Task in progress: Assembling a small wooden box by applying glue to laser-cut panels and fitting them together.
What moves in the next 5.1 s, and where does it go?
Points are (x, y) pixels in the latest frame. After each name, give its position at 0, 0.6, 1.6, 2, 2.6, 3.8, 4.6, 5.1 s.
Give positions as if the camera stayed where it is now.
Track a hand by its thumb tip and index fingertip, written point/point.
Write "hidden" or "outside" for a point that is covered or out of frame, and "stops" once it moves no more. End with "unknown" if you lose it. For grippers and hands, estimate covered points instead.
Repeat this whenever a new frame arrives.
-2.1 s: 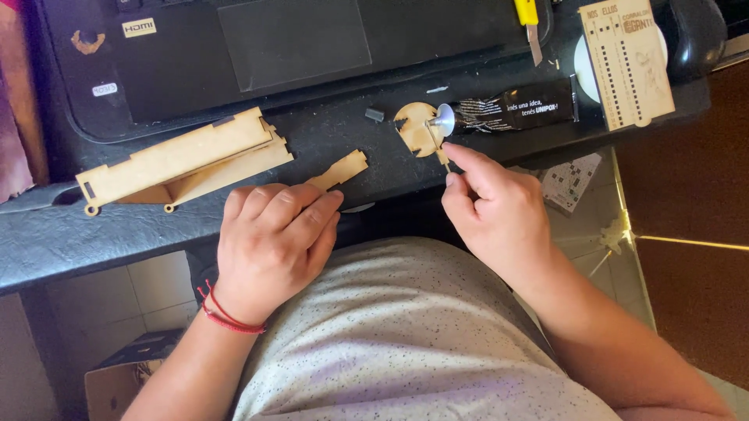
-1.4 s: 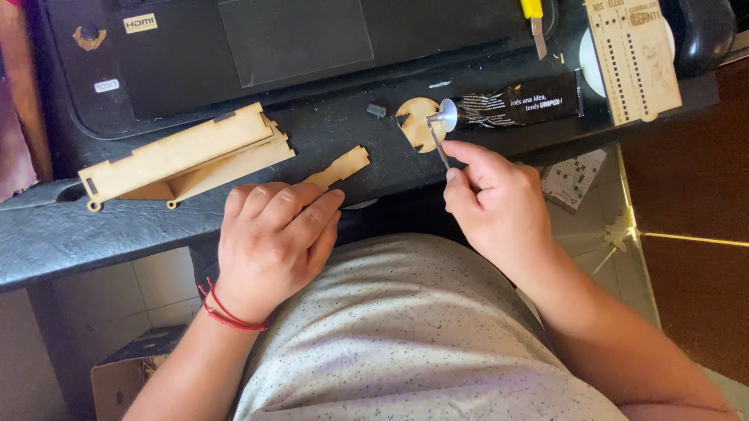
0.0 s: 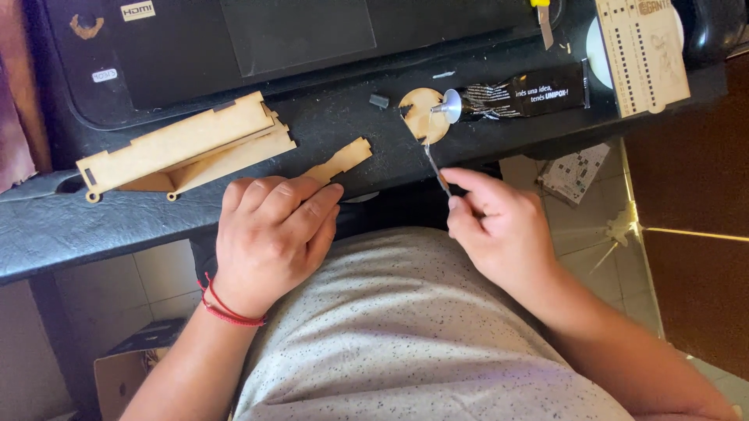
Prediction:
thin wooden glue applicator stick: (440, 177) (451, 158) (445, 147) (450, 128) (464, 110) (473, 70) (430, 76) (431, 78)
right hand: (453, 203)/(444, 177) (464, 180)/(459, 152) (456, 168)/(450, 143) (467, 147)/(457, 132) (483, 131)/(479, 111) (498, 53)/(493, 58) (449, 41)/(431, 60) (444, 50)/(434, 59)

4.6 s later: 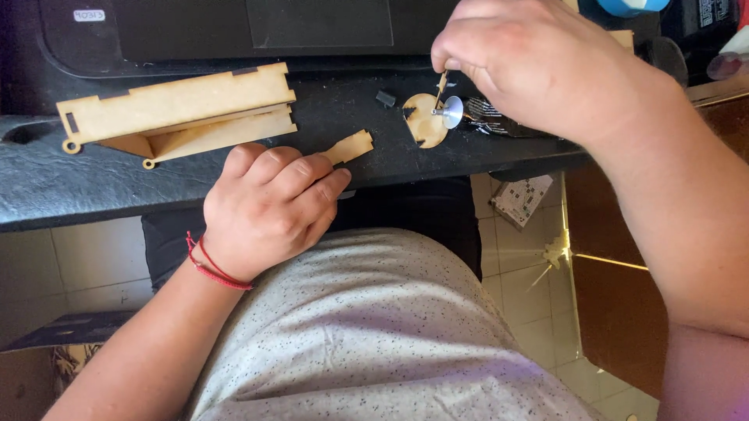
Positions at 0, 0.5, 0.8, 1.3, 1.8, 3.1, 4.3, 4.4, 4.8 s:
small notched wooden panel: (344, 151) (343, 151) (344, 150) (345, 150) (345, 150) (375, 206) (375, 247) (379, 256) (387, 275)
thin wooden glue applicator stick: (442, 82) (444, 84) (446, 90) (457, 103) (464, 120) (467, 229) (446, 250) (436, 255) (429, 249)
left hand: (338, 184)/(347, 172) (337, 184)/(345, 172) (340, 183)/(348, 172) (339, 182)/(347, 171) (340, 181)/(349, 170) (369, 237)/(380, 220) (377, 233)/(383, 221) (371, 228)/(379, 251) (382, 264)/(363, 285)
right hand: (466, 52)/(446, 67) (461, 60)/(448, 67) (463, 74)/(455, 77) (484, 95)/(479, 102) (488, 105)/(477, 124) (481, 239)/(454, 220) (457, 258)/(447, 246) (450, 258)/(441, 246) (449, 251)/(440, 241)

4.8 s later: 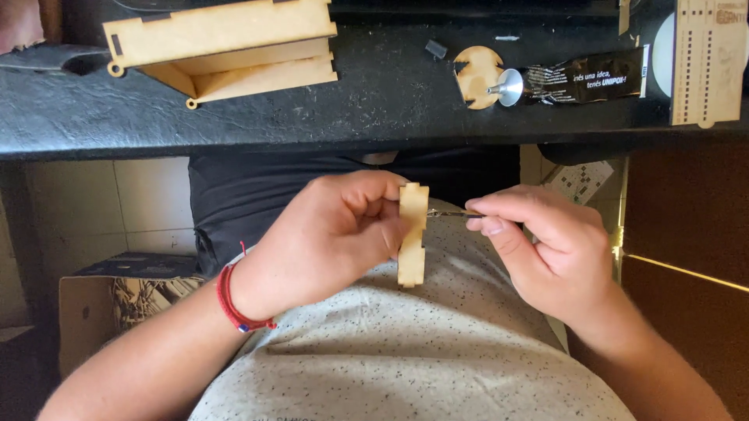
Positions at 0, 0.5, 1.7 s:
thin wooden glue applicator stick: (461, 214) (466, 237) (464, 234)
left hand: (409, 223)/(386, 241) (414, 264)/(406, 270) (418, 260)/(420, 259)
right hand: (484, 219)/(475, 207) (494, 241)/(482, 232) (488, 229)/(489, 230)

